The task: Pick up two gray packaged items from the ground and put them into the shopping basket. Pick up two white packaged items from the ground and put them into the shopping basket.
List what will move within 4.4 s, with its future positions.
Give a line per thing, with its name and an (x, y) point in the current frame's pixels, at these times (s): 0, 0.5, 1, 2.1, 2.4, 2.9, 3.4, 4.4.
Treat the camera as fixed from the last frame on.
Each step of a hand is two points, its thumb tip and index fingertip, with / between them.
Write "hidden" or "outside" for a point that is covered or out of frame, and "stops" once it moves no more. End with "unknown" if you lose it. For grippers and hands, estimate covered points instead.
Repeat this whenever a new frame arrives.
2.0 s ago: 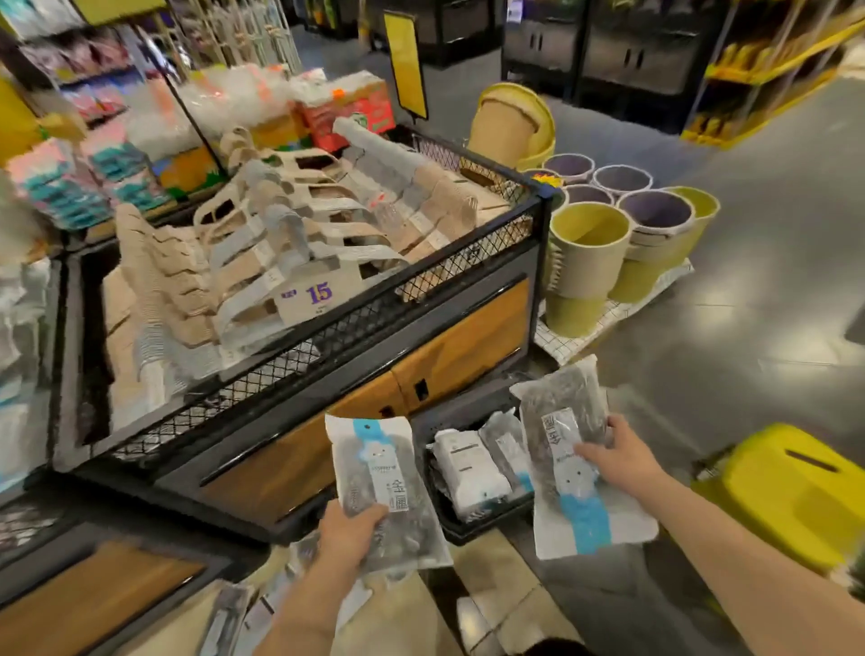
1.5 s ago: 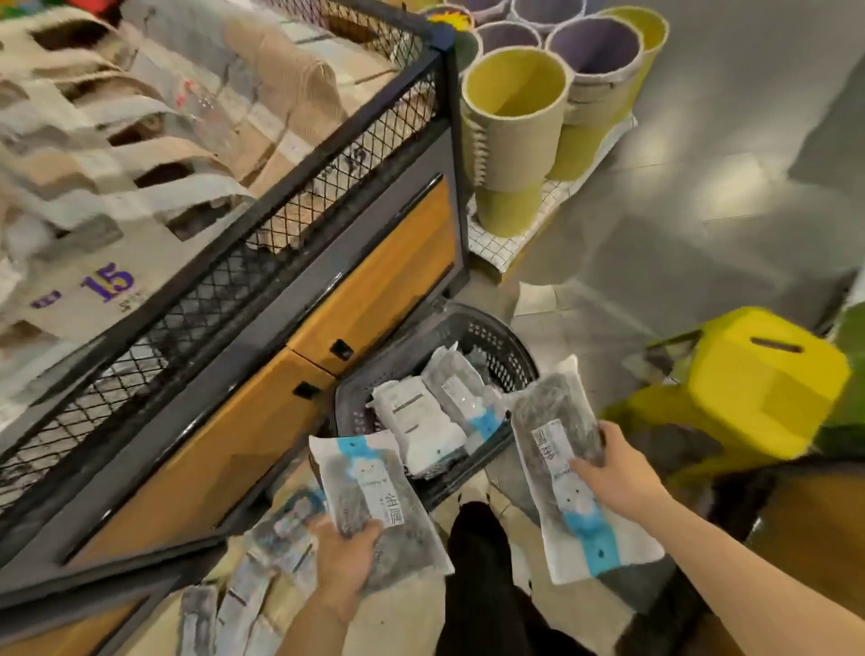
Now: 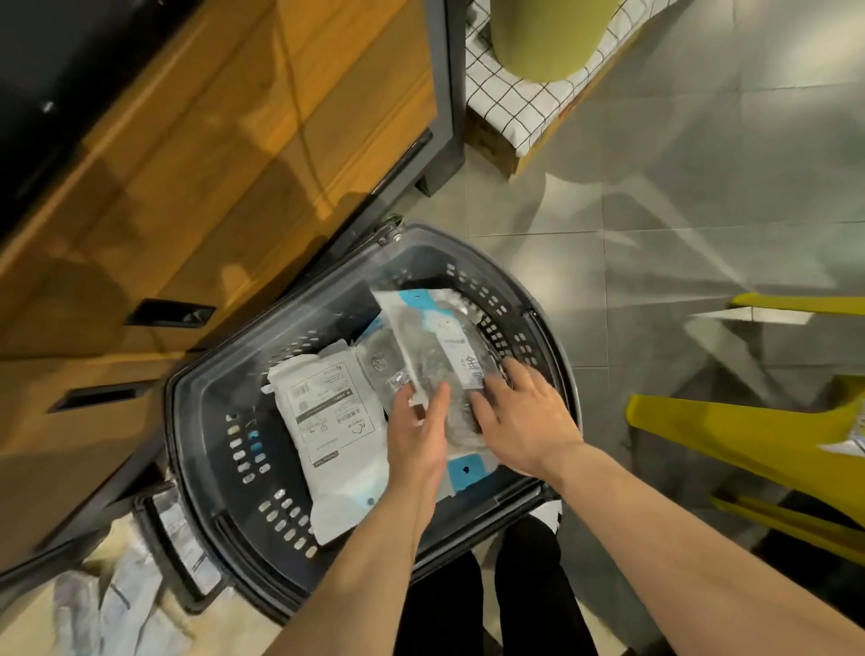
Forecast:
gray steel scourer pack with blue tab: (441, 360) (467, 327) hidden hidden hidden hidden hidden hidden
left hand: (448, 380)/(431, 376) (329, 448)/(334, 447) unknown
right hand: (472, 390)/(483, 373) (495, 384)/(512, 348) unknown

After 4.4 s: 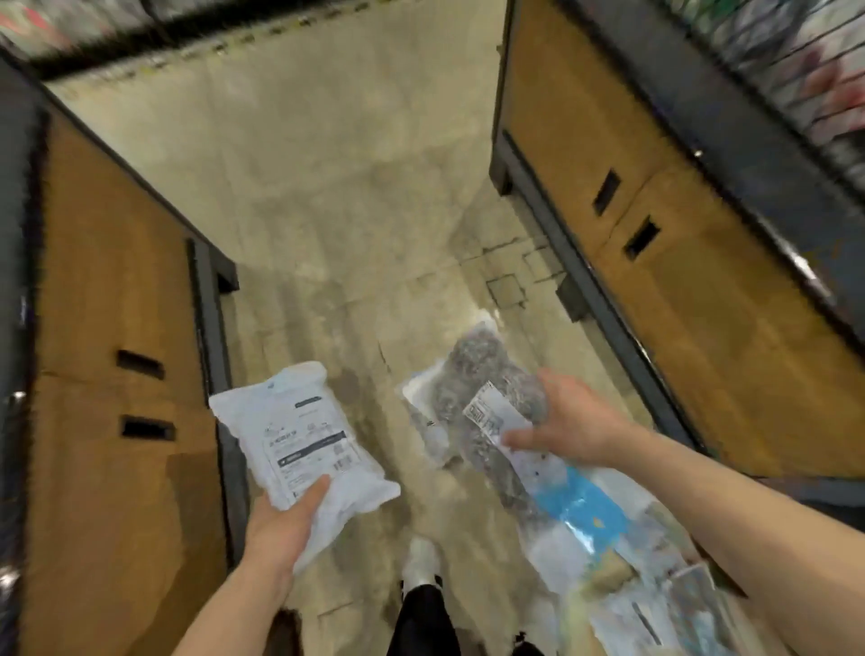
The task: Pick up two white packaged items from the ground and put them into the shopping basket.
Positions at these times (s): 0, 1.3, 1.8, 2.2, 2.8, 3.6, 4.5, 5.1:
white scourer pack with printed label: (304, 453) hidden hidden hidden hidden outside outside outside
gray steel scourer pack with blue tab: (520, 446) hidden hidden hidden hidden outside outside outside

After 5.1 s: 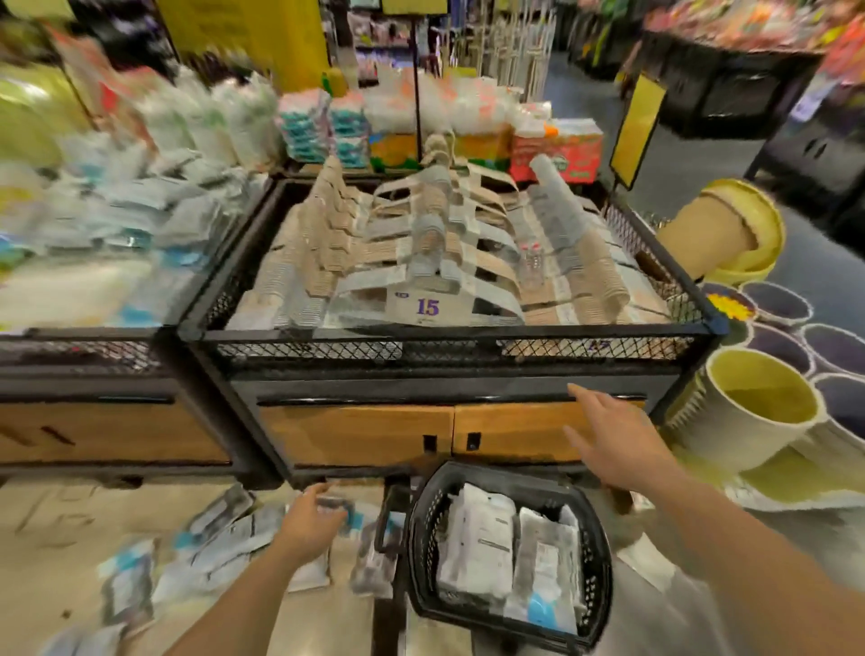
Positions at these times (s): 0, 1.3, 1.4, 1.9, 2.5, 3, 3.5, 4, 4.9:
white scourer pack with printed label: hidden outside outside outside outside outside outside outside (31, 461)
gray steel scourer pack with blue tab: hidden (126, 585) (126, 585) (126, 585) (121, 583) (3, 583) outside outside (118, 469)
left hand: (344, 508)/(322, 488) outside outside outside outside outside outside outside outside
right hand: (561, 423)/(568, 377) outside outside (66, 548)/(81, 538) (112, 609)/(146, 587) (10, 594)/(11, 584) outside outside (126, 466)/(154, 455)

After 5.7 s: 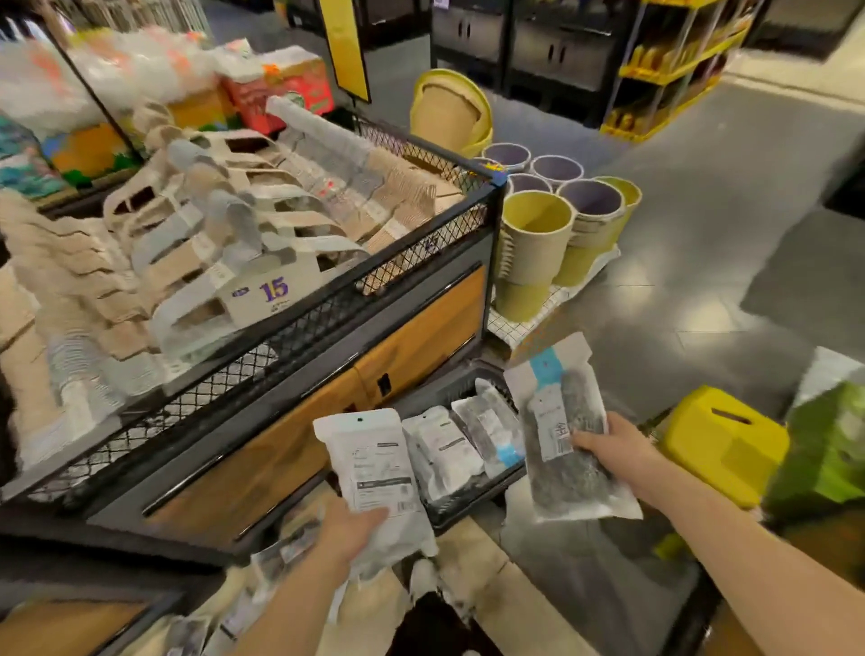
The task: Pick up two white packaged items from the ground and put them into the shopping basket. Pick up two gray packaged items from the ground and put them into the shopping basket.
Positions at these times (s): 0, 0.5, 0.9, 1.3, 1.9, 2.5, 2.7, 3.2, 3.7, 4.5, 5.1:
white scourer pack with printed label: (376, 487) (426, 463) (421, 465) (431, 454) (422, 446) stops
gray steel scourer pack with blue tab: (568, 433) (521, 420) (474, 431) stops
white and gray scourer pack with blue tab: (234, 637) (234, 637) (234, 637) (234, 637) (234, 637) (234, 637) (234, 637) (234, 637) (224, 651) outside outside
left hand: (386, 512)/(380, 493) (444, 462)/(427, 468) (434, 456)/(405, 474) (430, 453)/(416, 462) (331, 560)/(322, 581) outside outside outside outside outside outside
right hand: (561, 441)/(572, 430) (522, 412)/(531, 406) (480, 421)/(487, 415) (483, 425)/(486, 403) (437, 403)/(424, 384) (219, 609)/(203, 591) outside/(166, 650) outside/(206, 652) (234, 655)/(214, 648) outside outside

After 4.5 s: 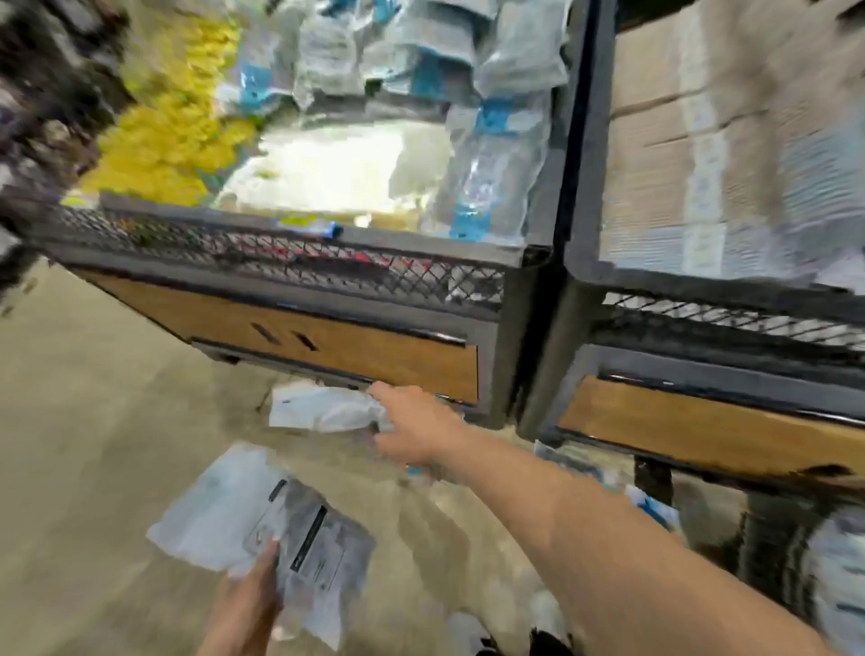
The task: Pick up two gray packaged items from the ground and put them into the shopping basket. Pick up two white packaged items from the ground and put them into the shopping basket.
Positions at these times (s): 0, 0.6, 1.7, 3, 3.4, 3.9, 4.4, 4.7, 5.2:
white scourer pack with printed label: (270, 534) (242, 386) outside outside outside outside outside outside hidden
white and gray scourer pack with blue tab: (328, 408) (835, 327) hidden outside outside outside outside outside hidden
left hand: (289, 523)/(287, 529) (233, 395)/(244, 364) outside outside outside outside outside outside outside
right hand: (370, 435)/(371, 402) (765, 297)/(733, 229) unknown

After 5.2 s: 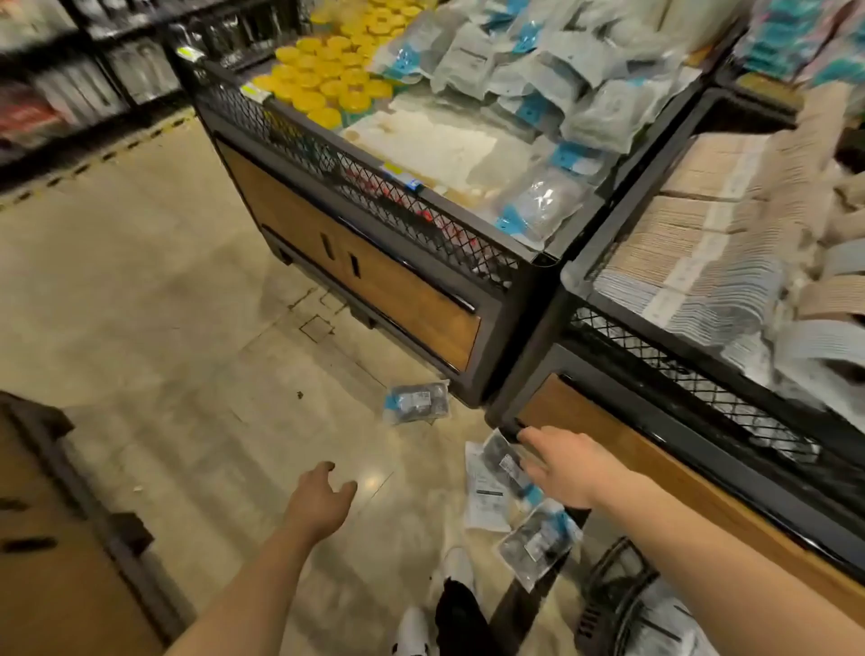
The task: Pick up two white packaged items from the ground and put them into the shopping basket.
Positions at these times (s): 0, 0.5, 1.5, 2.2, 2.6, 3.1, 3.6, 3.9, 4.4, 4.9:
gray steel scourer pack with blue tab: (416, 402) (416, 402) (405, 394) (290, 404) (293, 376) (303, 364) (447, 382) (533, 468) (677, 648) outside
white and gray scourer pack with blue tab: (510, 464) (510, 464) (489, 443) (416, 363) (423, 340) (403, 355) (594, 533) outside outside outside
left hand: (354, 479)/(331, 464) (405, 454)/(394, 456) (391, 405)/(395, 401) (270, 408)/(266, 408) (259, 357)/(271, 362) (278, 297)/(306, 337) (424, 326)/(435, 346) (526, 395)/(530, 408) (700, 603)/(694, 623) (707, 639)/outside
right hand: (519, 456)/(517, 436) (486, 448)/(490, 442) (491, 455)/(493, 439) (427, 386)/(423, 355) (420, 308)/(428, 266) (402, 295)/(426, 279) (621, 468)/(691, 474) outside outside outside

